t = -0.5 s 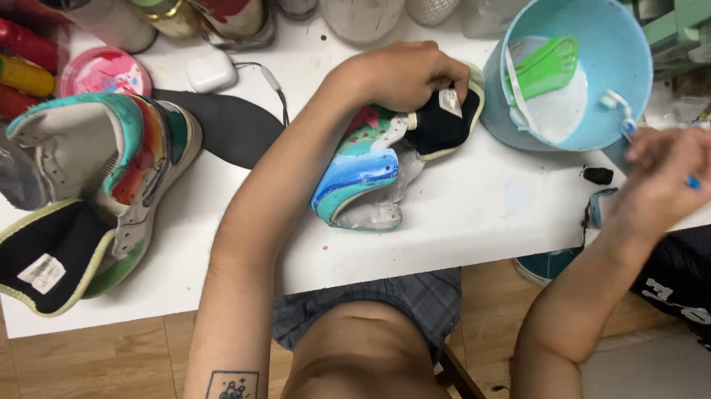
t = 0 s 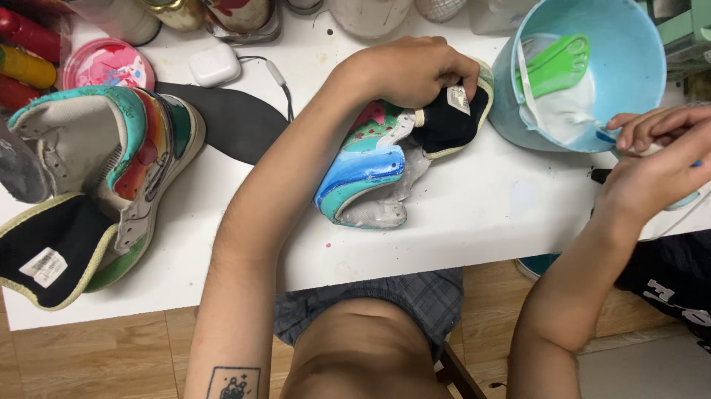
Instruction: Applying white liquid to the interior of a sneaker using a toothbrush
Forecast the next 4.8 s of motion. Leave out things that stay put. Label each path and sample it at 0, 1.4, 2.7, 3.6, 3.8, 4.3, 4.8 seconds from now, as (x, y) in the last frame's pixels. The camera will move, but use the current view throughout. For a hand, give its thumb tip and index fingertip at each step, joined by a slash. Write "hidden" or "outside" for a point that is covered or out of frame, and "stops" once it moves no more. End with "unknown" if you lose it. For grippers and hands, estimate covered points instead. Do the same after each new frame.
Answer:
blue and white toothbrush: (628, 142) hidden (422, 207) (420, 195) (434, 183) (401, 218) (410, 226)

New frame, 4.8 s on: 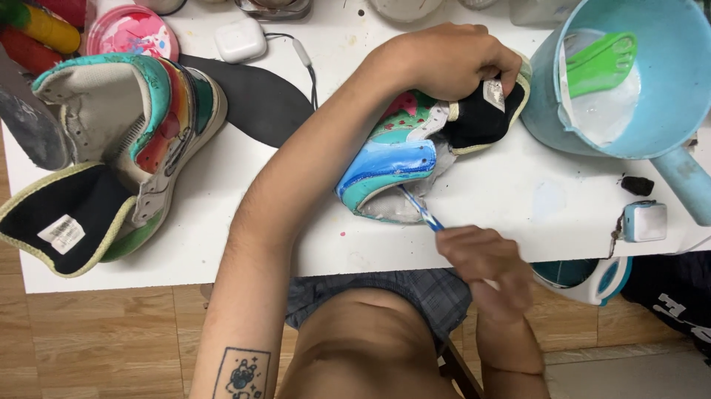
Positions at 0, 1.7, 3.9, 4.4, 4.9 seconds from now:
blue and white toothbrush: (431, 222) (622, 195) (464, 185) (455, 187) (468, 204)
right hand: (494, 262)/(491, 277) (705, 281)/(675, 301) (528, 226)/(491, 250) (511, 235)/(474, 252) (549, 232)/(507, 259)

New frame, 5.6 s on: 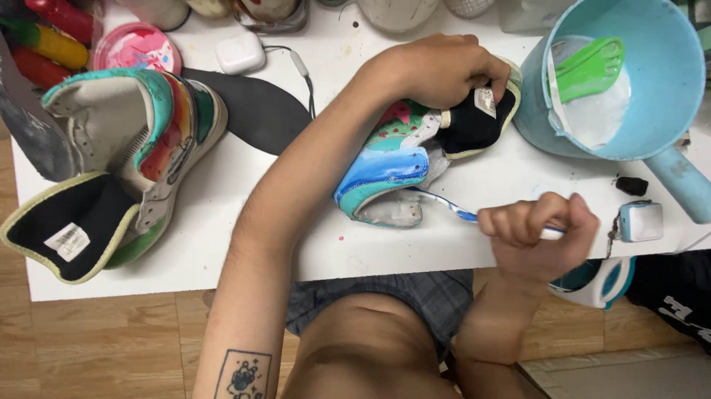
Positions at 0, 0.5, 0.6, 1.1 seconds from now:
blue and white toothbrush: (470, 217) (435, 209) (464, 206) (438, 209)
right hand: (560, 200)/(527, 238) (516, 188)/(490, 226) (543, 178)/(516, 218) (521, 176)/(494, 220)

